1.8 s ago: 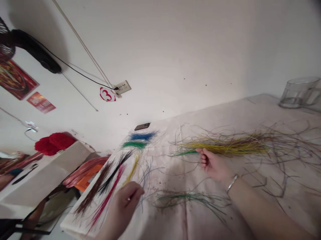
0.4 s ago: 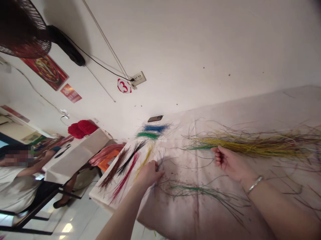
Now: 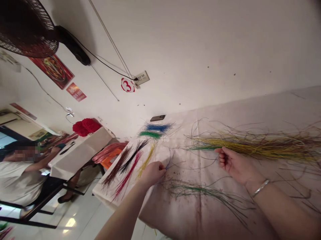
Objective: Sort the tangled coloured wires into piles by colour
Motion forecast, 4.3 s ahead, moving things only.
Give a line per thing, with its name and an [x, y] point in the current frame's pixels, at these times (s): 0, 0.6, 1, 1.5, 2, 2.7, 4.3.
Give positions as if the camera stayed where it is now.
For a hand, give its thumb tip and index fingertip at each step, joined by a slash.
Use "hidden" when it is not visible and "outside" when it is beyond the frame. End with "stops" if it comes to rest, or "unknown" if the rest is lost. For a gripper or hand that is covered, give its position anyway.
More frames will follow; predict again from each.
small bunch of blue wires: [166, 167] [166, 167] [166, 165] [155, 153] [169, 148] [210, 155] [189, 143]
left hand: [163, 171]/[163, 173] [167, 172]/[165, 170] [163, 170]/[163, 172] [155, 158]/[156, 160] [170, 153]/[171, 157] [207, 164]/[208, 163] [190, 145]/[192, 150]
right hand: [221, 148]/[218, 150] [221, 149]/[218, 151] [221, 148]/[219, 150] [221, 148]/[218, 151] [216, 149]/[213, 154] [211, 150]/[217, 161] [212, 152]/[201, 156]

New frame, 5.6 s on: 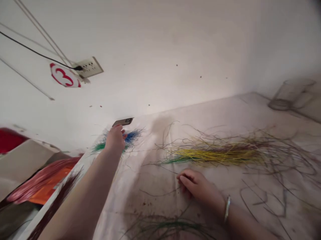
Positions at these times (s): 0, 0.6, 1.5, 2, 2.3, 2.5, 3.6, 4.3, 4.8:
thin green wire: hidden [175, 176] [186, 217] [183, 224] [186, 221] [189, 217] hidden hidden hidden
thin green wire: hidden hidden hidden hidden hidden hidden hidden [167, 180] [161, 176]
left hand: [124, 124]/[126, 122] [171, 178]/[175, 176] [186, 221]/[184, 222] [190, 239]/[188, 223] [195, 236]/[190, 219] [196, 232]/[191, 217] [180, 209]/[185, 207] [161, 183]/[166, 178] [146, 175]/[157, 172]
right hand: [179, 177]/[179, 184] [183, 178]/[184, 187] [210, 159]/[206, 157] [187, 176]/[184, 172] [190, 161]/[188, 154] [192, 155]/[188, 151] [180, 153]/[184, 159] [170, 183]/[172, 185] [175, 180]/[179, 187]

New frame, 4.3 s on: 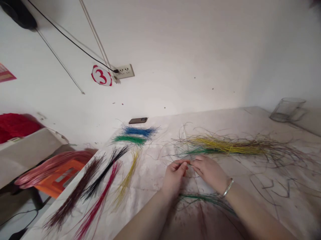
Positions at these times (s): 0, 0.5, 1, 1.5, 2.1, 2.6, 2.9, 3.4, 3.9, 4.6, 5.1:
thin green wire: [189, 163] [184, 159] [170, 154] [188, 159] [189, 167] [187, 163] [181, 157] [177, 156] [186, 158] [176, 156] [199, 197]
left hand: [187, 162]/[189, 161] [175, 155]/[181, 156] [163, 151]/[169, 152] [181, 159]/[184, 169] [185, 161]/[187, 170] [180, 158]/[185, 161] [171, 153]/[175, 158] [171, 154]/[176, 161] [186, 165]/[187, 153] [173, 157]/[175, 159] [199, 199]/[201, 199]
right hand: [192, 166]/[192, 169] [196, 163]/[198, 170] [213, 152]/[211, 156] [200, 160]/[197, 164] [191, 172]/[194, 176] [193, 165]/[194, 173] [202, 160]/[200, 167] [205, 156]/[203, 161] [200, 161]/[195, 160] [218, 147]/[224, 157] [218, 146]/[220, 155]

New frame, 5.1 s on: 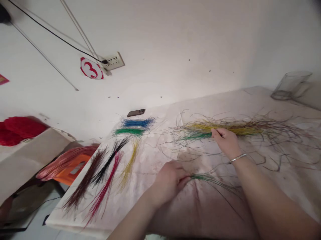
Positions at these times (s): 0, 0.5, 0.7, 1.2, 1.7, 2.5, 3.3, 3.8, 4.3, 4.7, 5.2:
thin blue wire: hidden hidden [160, 180] [147, 171] [162, 169] [192, 163] [123, 143] [132, 125] hidden hidden hidden
left hand: [191, 178]/[193, 178] [157, 184]/[156, 182] [157, 183]/[156, 186] [144, 175]/[148, 169] unknown
right hand: [212, 130]/[213, 139] [208, 132]/[209, 141] [207, 134]/[208, 141] [206, 134]/[206, 141] [203, 136]/[204, 143] [195, 150]/[203, 160] [204, 135]/[206, 142] [201, 138]/[202, 145] [209, 130]/[207, 137] [209, 130]/[207, 138] [199, 136]/[196, 140]

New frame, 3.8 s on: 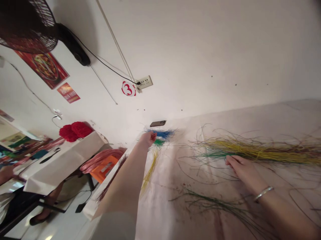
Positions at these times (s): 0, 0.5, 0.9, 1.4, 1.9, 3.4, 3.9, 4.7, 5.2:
thin green wire: hidden hidden [207, 155] [206, 154] [200, 161] [204, 162] [205, 174] [199, 167] [207, 164]
left hand: [155, 127]/[155, 127] [204, 157]/[205, 157] [205, 158]/[205, 161] [205, 155]/[203, 157] [200, 163]/[199, 165] [201, 165]/[203, 166] [202, 175]/[202, 179] [198, 172]/[198, 170] [199, 167]/[200, 168]
right hand: [226, 156]/[227, 164] [236, 148]/[234, 156] [237, 149]/[235, 157] [224, 154]/[220, 159] [242, 147]/[231, 149] [225, 158]/[218, 156] [235, 150]/[230, 155] [240, 150]/[236, 157] [214, 166]/[217, 172]

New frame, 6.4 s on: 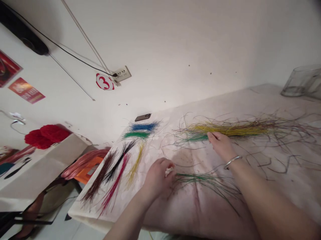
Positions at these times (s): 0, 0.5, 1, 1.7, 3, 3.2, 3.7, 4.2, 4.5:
thin green wire: hidden [185, 148] [190, 146] [174, 147] hidden hidden hidden hidden hidden
thin green wire: hidden hidden hidden hidden hidden [180, 144] [189, 151] [166, 175] [171, 181]
left hand: [174, 171]/[174, 168] [184, 158]/[184, 158] [186, 148]/[186, 149] [171, 148]/[171, 152] [175, 152]/[175, 149] [178, 150]/[178, 151] [186, 154]/[185, 158] [165, 178]/[161, 184] [166, 187]/[168, 192]
right hand: [208, 133]/[212, 142] [204, 135]/[207, 144] [193, 148]/[196, 155] [202, 141]/[212, 146] [204, 138]/[205, 143] [201, 139]/[203, 144] [194, 139]/[190, 146] [213, 131]/[208, 135] [209, 135]/[207, 138]

